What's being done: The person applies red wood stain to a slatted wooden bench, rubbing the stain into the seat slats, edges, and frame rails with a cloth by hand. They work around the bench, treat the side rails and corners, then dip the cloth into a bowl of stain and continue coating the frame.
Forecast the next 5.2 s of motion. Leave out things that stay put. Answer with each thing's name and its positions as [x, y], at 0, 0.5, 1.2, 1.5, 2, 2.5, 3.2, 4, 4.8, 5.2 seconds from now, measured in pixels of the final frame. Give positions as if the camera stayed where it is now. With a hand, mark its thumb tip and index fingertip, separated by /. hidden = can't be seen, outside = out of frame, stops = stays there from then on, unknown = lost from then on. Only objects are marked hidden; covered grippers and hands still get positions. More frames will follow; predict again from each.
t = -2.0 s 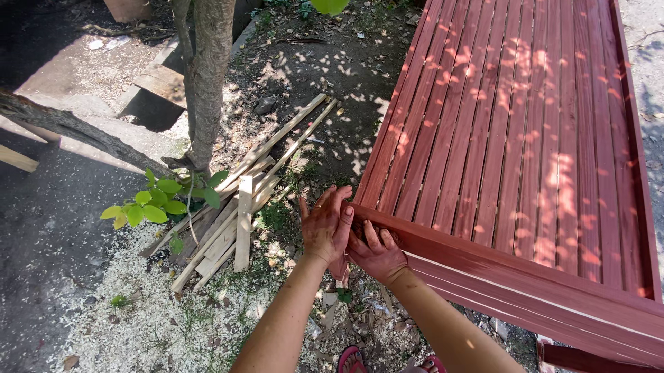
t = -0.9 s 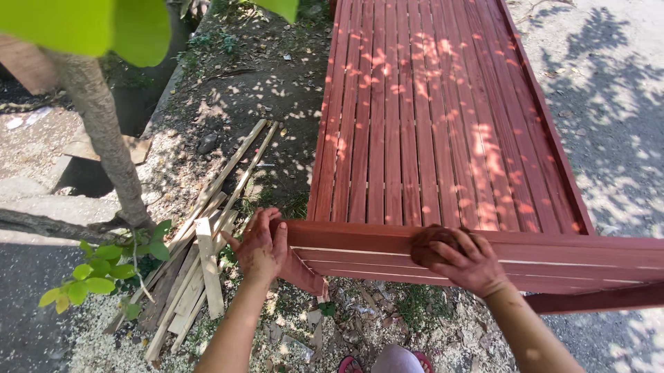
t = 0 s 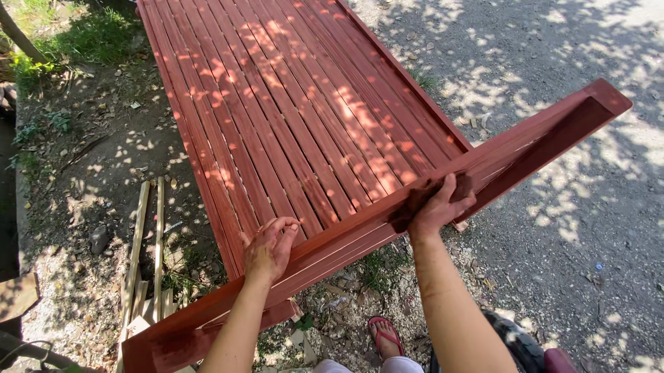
red-stained cloth rag: [423, 198] [278, 291] [291, 291] [356, 248] [295, 291] [375, 231] [335, 252] [542, 140] [399, 225] [434, 209]
left hand: [295, 223]/[297, 224] [303, 231]/[317, 235] [315, 234]/[321, 237] [315, 242]/[318, 242] [317, 229]/[326, 232] [265, 214]/[283, 220] [325, 207]/[333, 209] [406, 184]/[408, 184] [405, 189]/[403, 183] [410, 192]/[406, 186]
right hand: [452, 177]/[466, 181] [300, 278]/[299, 267] [297, 287]/[307, 285] [384, 238]/[373, 229] [295, 284]/[304, 279] [401, 218]/[390, 210] [344, 249]/[361, 248] [578, 119]/[582, 123] [420, 214]/[430, 214] [450, 201]/[461, 202]

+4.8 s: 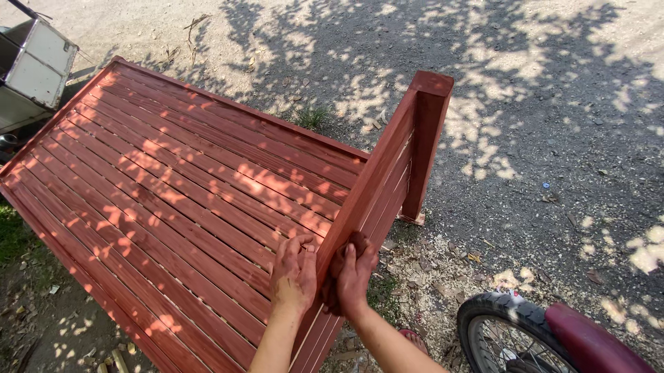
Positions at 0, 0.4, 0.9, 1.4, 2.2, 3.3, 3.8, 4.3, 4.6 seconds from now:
red-stained cloth rag: [340, 269] [361, 236] [354, 253] [343, 265] [357, 230] [400, 162] [400, 149] [395, 180] [372, 224]
left hand: [311, 245]/[310, 237] [317, 245]/[314, 239] [317, 245]/[314, 242] [318, 246]/[313, 241] [314, 214]/[316, 211] [374, 153]/[367, 152] stops
right hand: [352, 248]/[362, 240] [369, 221]/[381, 214] [364, 228]/[374, 220] [350, 251]/[359, 239] [355, 229]/[364, 217] [410, 128]/[416, 129] [411, 141]/[417, 137] [406, 152]/[409, 153] [380, 204]/[387, 195]

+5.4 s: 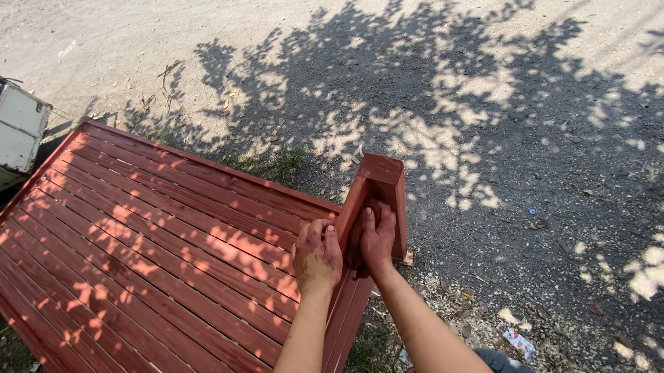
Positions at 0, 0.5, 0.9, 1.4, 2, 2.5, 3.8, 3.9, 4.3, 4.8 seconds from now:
red-stained cloth rag: [360, 238] [334, 322] outside outside outside outside outside outside outside outside
left hand: [330, 228]/[328, 227] [319, 232]/[317, 220] outside/[283, 360] outside outside outside outside outside outside outside
right hand: [369, 212]/[375, 203] [335, 295]/[336, 284] [326, 372]/[306, 355] outside outside outside outside outside outside outside

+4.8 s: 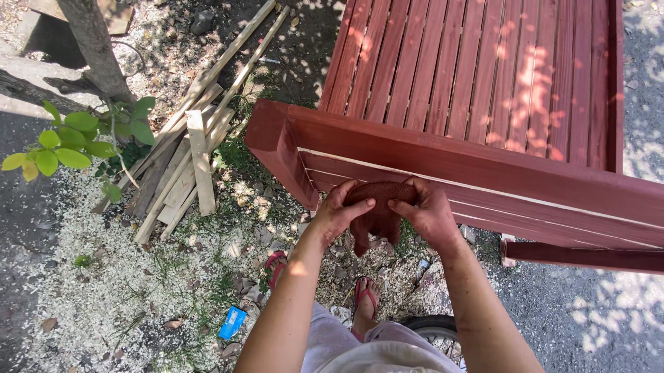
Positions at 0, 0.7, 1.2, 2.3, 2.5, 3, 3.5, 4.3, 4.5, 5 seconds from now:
red-stained cloth rag: [380, 209] [385, 210] [398, 224] [449, 250] [317, 179] [370, 225] [306, 210] [416, 195] [485, 235] [410, 206]
left hand: [371, 204]/[368, 191] [378, 179]/[374, 176] [381, 194]/[394, 205] [323, 204]/[315, 169] [300, 204]/[301, 176] [287, 210]/[286, 184] [286, 212]/[286, 188] [335, 213]/[338, 186] [370, 226]/[374, 196] [390, 223]/[398, 198]
right hand: [390, 204]/[393, 194] [423, 214]/[414, 209] [398, 223]/[400, 206] [399, 200]/[412, 174] [316, 181]/[320, 163] [307, 188]/[313, 173] [303, 187]/[316, 170] [416, 209]/[413, 189] [496, 229]/[490, 204] [409, 222]/[414, 202]

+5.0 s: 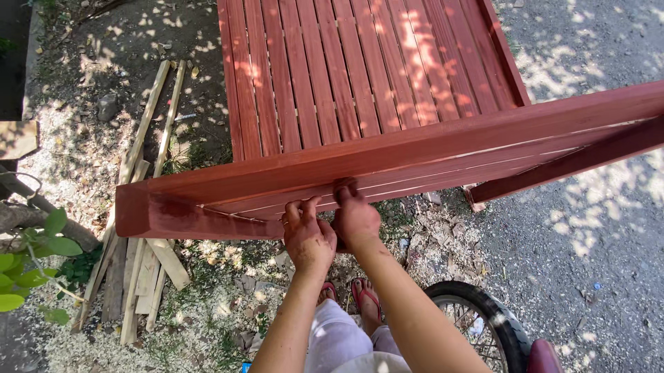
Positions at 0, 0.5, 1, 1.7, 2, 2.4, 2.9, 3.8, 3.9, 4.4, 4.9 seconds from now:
red-stained cloth rag: [342, 197] [411, 222] [378, 235] [490, 174] [522, 214] [449, 227] [424, 191] [443, 232] [481, 218] [503, 213] [512, 180]
left hand: [320, 224]/[316, 198] [324, 231]/[327, 205] [298, 221]/[304, 204] [383, 217]/[388, 203] [401, 219]/[396, 197] [409, 209]/[411, 185] [411, 210]/[411, 178] [431, 206]/[430, 180] [439, 206]/[439, 180] [495, 212]/[494, 173] [498, 207]/[494, 165]
right hand: [347, 212]/[345, 191] [369, 206]/[367, 193] [331, 214]/[348, 195] [491, 184]/[476, 170] [484, 186]/[486, 170] [461, 204]/[455, 179] [417, 208]/[419, 191] [452, 196]/[445, 181] [494, 187]/[492, 177] [520, 197]/[521, 184] [500, 196]/[498, 176]

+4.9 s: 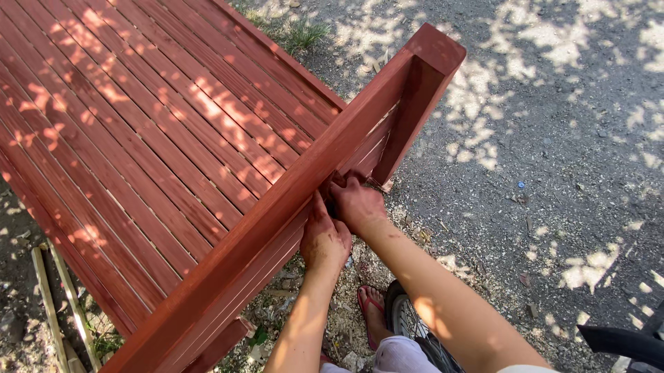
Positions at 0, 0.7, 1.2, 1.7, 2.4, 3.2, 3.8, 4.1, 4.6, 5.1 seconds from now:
red-stained cloth rag: [340, 184] [389, 222] [398, 195] [384, 186] [390, 173] [388, 193] [383, 189] [343, 175] [378, 176] [384, 190]
left hand: [337, 223]/[311, 189] [353, 205]/[332, 163] [356, 197]/[336, 169] [353, 195]/[338, 176] [356, 195]/[345, 188] [357, 197]/[349, 197] [358, 196]/[335, 169] [337, 210]/[317, 187] [342, 233]/[325, 208] [351, 248]/[338, 218]
right hand: [340, 205]/[328, 188] [381, 163]/[371, 146] [389, 147]/[385, 127] [390, 148]/[387, 127] [392, 140]/[391, 122] [387, 149]/[390, 132] [380, 145]/[383, 132] [341, 200]/[343, 186] [376, 182]/[379, 171] [380, 159]/[383, 153]

